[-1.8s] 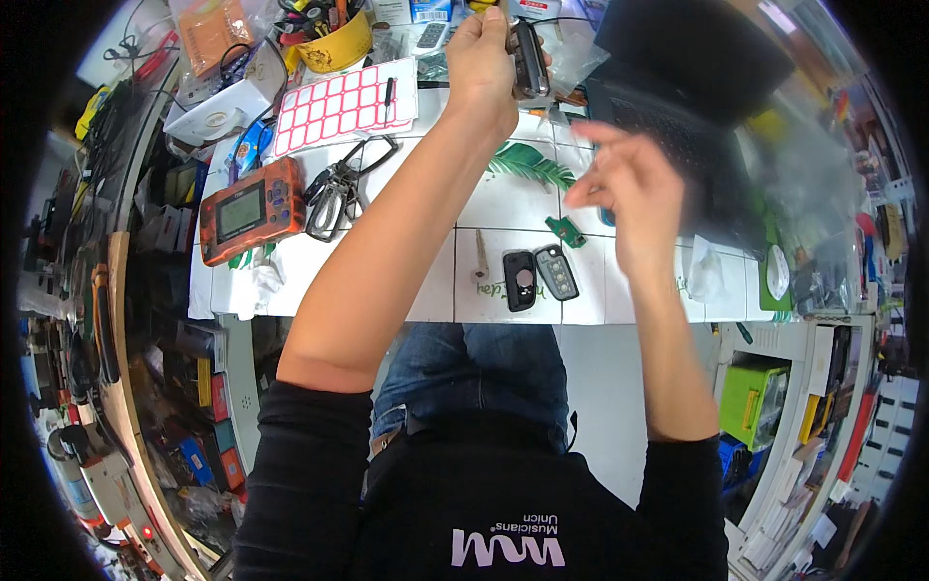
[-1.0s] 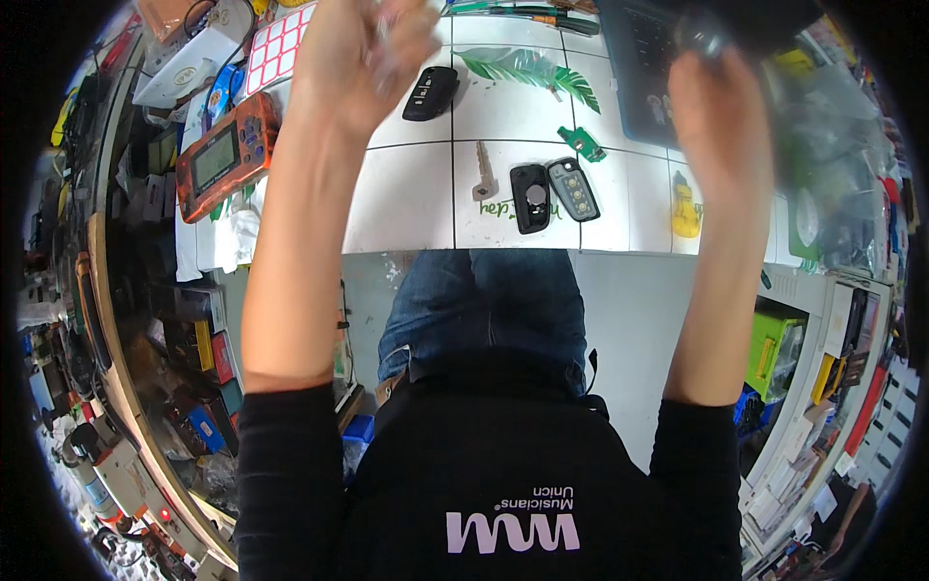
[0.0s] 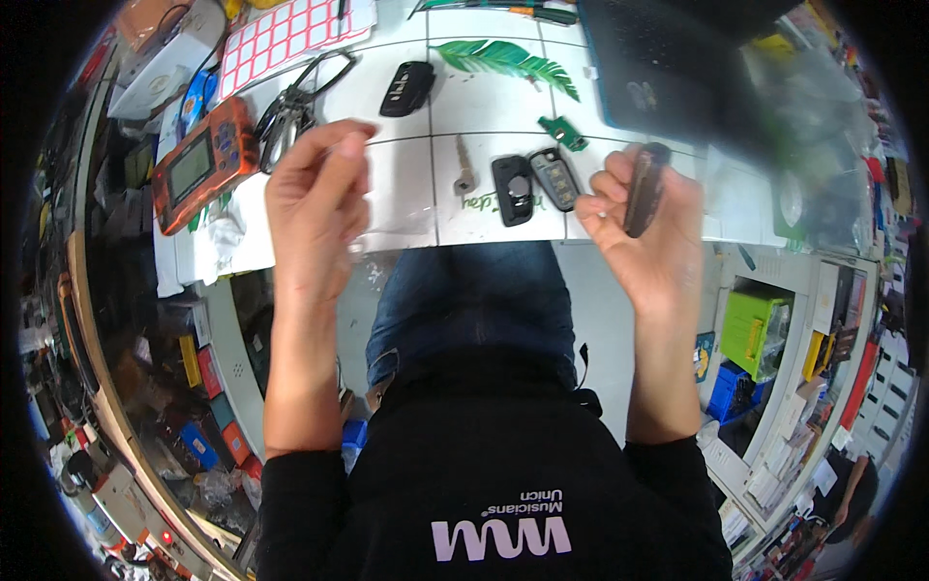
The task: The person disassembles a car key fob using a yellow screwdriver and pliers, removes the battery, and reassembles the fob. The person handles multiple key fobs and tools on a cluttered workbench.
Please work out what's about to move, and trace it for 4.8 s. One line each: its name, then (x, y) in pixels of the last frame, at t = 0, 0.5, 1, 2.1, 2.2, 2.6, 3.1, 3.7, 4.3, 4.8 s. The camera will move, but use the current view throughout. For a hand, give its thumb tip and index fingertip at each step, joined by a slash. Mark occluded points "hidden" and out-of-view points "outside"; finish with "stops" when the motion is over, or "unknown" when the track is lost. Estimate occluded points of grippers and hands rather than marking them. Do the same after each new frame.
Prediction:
black flip key fob with metal blade: (646, 189) (655, 165) (603, 142) (559, 101) (553, 94) (545, 97) (526, 115) (454, 114) (385, 98) (325, 156)
small clear plastic bag: (353, 232) (349, 181) hidden hidden hidden hidden hidden hidden hidden hidden
black key fob with a row of buttons: (408, 89) (408, 89) (408, 89) (408, 89) (408, 89) (408, 89) (408, 89) (408, 89) (393, 52) (377, 56)
left hand: (353, 133)/(369, 127) (327, 95)/(374, 78) (327, 185)/(322, 151) (505, 117)/(507, 86) (541, 134)/(532, 84) (542, 144)/(528, 75) (543, 163)/(522, 72) (484, 133)/(457, 71) (415, 88)/(396, 80) (354, 150)/(337, 120)
right hand: (662, 160)/(640, 159) (688, 145)/(646, 114) (619, 131)/(589, 95) (565, 101)/(556, 58) (562, 103)/(559, 59) (561, 94)/(556, 59) (559, 113)/(536, 77) (574, 92)/(566, 54) (585, 74)/(583, 65) (685, 93)/(685, 83)

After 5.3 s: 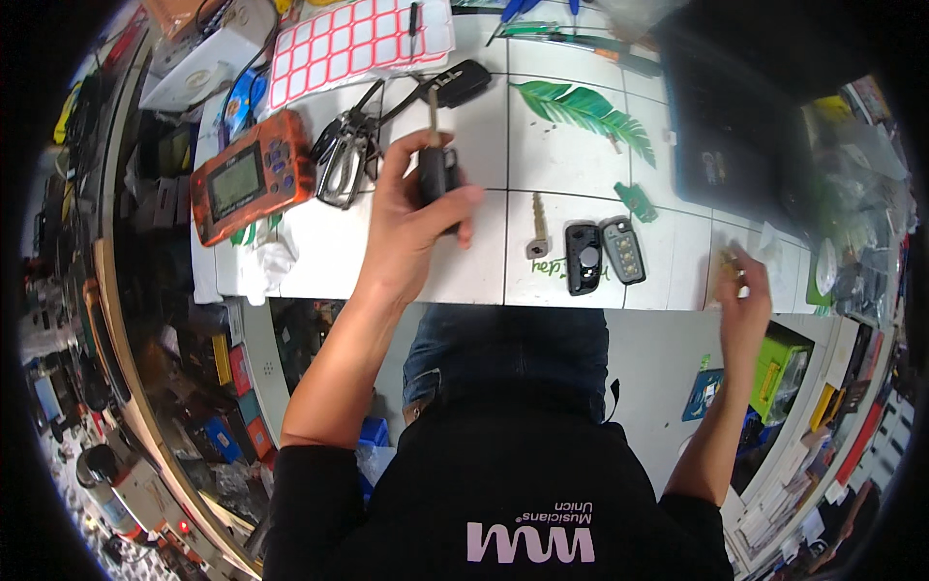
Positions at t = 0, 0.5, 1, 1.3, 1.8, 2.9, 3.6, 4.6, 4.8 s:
black flip key fob with metal blade: (438, 182) (509, 189) (508, 163) (518, 164) (507, 161) (532, 179) (560, 198) (572, 196) (572, 197)
yellow-handled pry tool: (730, 267) (604, 245) (601, 270) (605, 271) (603, 276) (634, 281) (620, 279) (650, 290) (652, 294)
left hand: (484, 198)/(448, 137) (554, 224)/(516, 138) (472, 124)/(523, 145) (492, 122)/(528, 142) (530, 146)/(527, 134) (572, 198)/(546, 140) (596, 245)/(571, 154) (612, 243)/(579, 160) (608, 238)/(576, 156)
right hand: (729, 269)/(735, 245) (584, 235)/(606, 207) (587, 257)/(610, 239) (587, 252)/(614, 233) (581, 258)/(610, 239) (609, 252)/(633, 229) (589, 264)/(617, 238) (617, 257)/(652, 241) (621, 259)/(653, 244)

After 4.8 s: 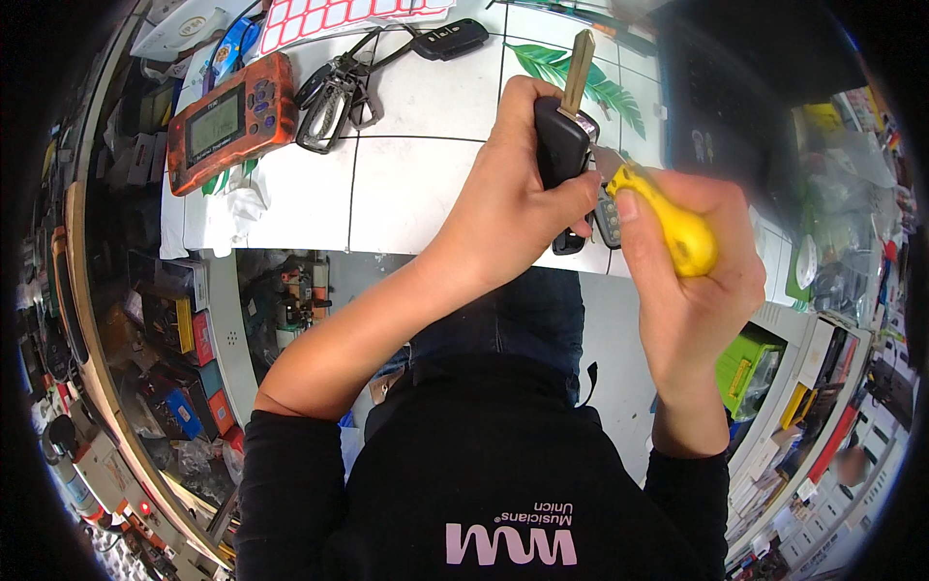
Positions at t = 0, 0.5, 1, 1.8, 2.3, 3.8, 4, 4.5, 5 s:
black flip key fob with metal blade: (565, 144) (545, 123) (555, 121) (544, 107) (529, 91) (569, 124) (569, 128) (575, 120) (583, 146)
yellow-handled pry tool: (660, 216) (654, 240) (653, 231) (624, 210) (617, 190) (661, 193) (694, 189) (691, 193) (688, 213)
left hand: (600, 187)/(571, 105) (586, 112)/(569, 102) (607, 117)/(580, 98) (591, 118)/(559, 97) (576, 107)/(550, 86) (607, 168)/(578, 115) (618, 168)/(583, 117) (618, 151)/(575, 103) (602, 173)/(575, 123)
right hand: (618, 198)/(652, 185) (622, 231)/(651, 216) (621, 224)/(638, 213) (587, 201)/(616, 189) (580, 180)/(597, 174) (618, 190)/(646, 168) (644, 181)/(671, 159) (642, 186)/(669, 166) (640, 205)/(665, 194)

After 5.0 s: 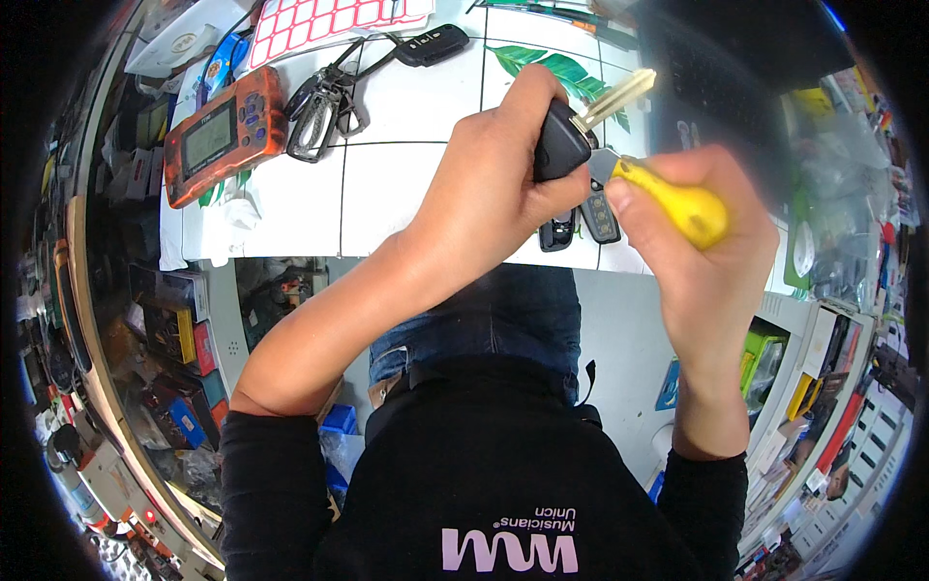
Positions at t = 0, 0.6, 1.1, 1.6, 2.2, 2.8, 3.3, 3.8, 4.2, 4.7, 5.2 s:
black flip key fob with metal blade: (560, 141) (558, 144) (559, 142) (600, 162) (537, 154) (549, 159) (534, 158) (539, 137) (530, 133) (524, 117) (419, 138)
yellow-handled pry tool: (668, 199) (648, 221) (656, 225) (677, 168) (628, 213) (639, 255) (671, 234) (623, 244) (633, 236) (609, 246) (652, 207)
left hand: (582, 167)/(551, 118) (574, 184)/(560, 130) (564, 174)/(562, 117) (567, 21)/(625, 142) (559, 178)/(537, 134) (588, 213)/(556, 166) (563, 92)/(554, 152) (489, 43)/(554, 140) (524, 45)/(553, 137) (499, 53)/(542, 122) (400, 76)/(438, 128)
right hand: (617, 194)/(643, 182) (597, 213)/(630, 185) (608, 215)/(642, 195) (674, 156)/(665, 147) (584, 213)/(589, 195) (597, 243)/(613, 204) (626, 230)/(634, 202) (612, 238)/(599, 212) (638, 227)/(612, 196) (610, 243)/(591, 204) (653, 224)/(664, 189)

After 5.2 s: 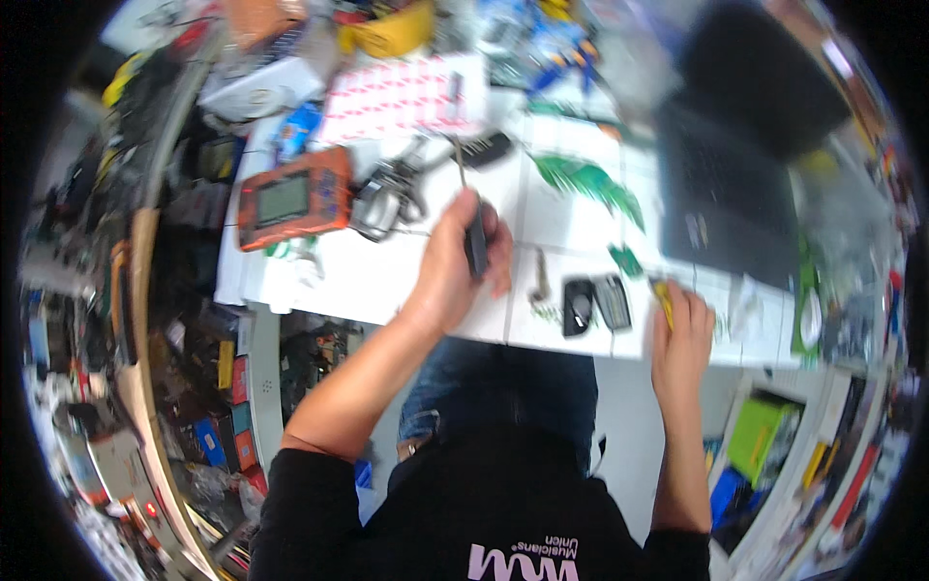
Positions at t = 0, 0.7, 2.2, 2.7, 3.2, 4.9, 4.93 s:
black flip key fob with metal blade: (475, 237) (417, 250) (512, 151) (512, 158) (510, 159) (496, 157) (497, 157)
orange-handled long-nose pliers: hidden outside (649, 286) (610, 283) (596, 291) (575, 290) (575, 290)
left hand: (463, 183)/(489, 229) (429, 240)/(433, 251) (464, 83)/(542, 129) (465, 88)/(540, 144) (492, 103)/(531, 147) (476, 93)/(518, 154) (477, 92)/(518, 153)
right hand: (664, 313)/(675, 281) outside (647, 367)/(632, 248) (623, 387)/(590, 290) (625, 387)/(581, 298) (606, 385)/(559, 288) (606, 385)/(558, 287)

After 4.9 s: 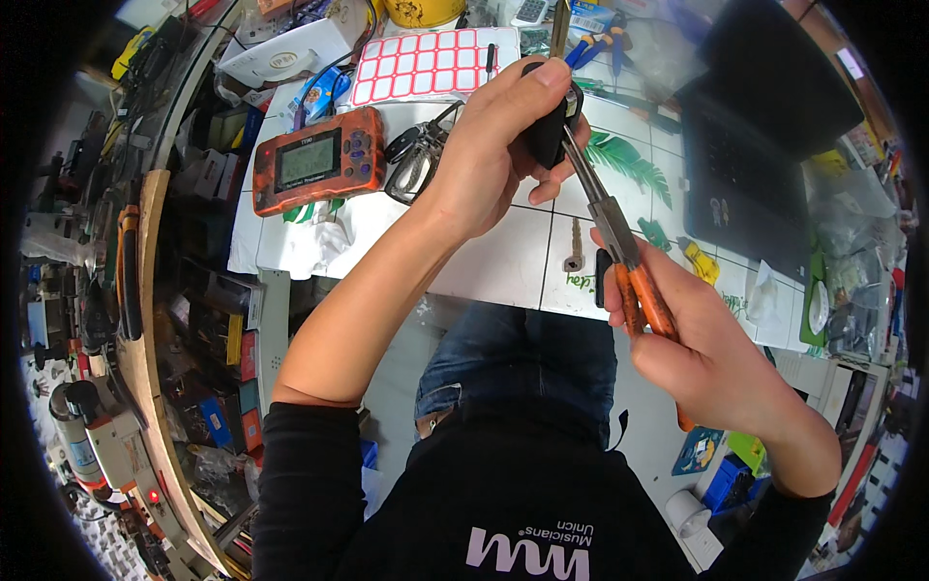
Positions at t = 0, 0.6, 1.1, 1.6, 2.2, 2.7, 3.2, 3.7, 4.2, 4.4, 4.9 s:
black flip key fob with metal blade: (550, 116) (450, 121) (493, 162) (476, 160) (554, 201) (563, 218) (551, 221) (522, 233) (513, 233) stops
yellow-handled pry tool: (700, 261) (700, 261) (700, 261) (700, 261) (712, 274) (614, 292) (599, 297) (564, 298) (553, 292) stops
orange-handled long-nose pliers: (621, 250) (641, 220) hidden hidden hidden hidden hidden hidden hidden hidden hidden
left hand: (536, 52)/(568, 114) (438, 79)/(472, 118) (507, 154)/(507, 164) (490, 149)/(483, 134) (540, 151)/(574, 180) (549, 163)/(571, 194) (541, 168)/(561, 200) (543, 207)/(538, 213) (530, 204)/(532, 206) (528, 201)/(531, 205) (518, 197)/(525, 206)
right hand: (652, 343)/(602, 248) (668, 297)/(608, 238) outside outside (694, 284)/(699, 266) (598, 298)/(604, 263) (584, 302)/(589, 269) (553, 304)/(557, 274) (543, 296)/(554, 275) (537, 292)/(549, 273) (534, 289)/(545, 273)

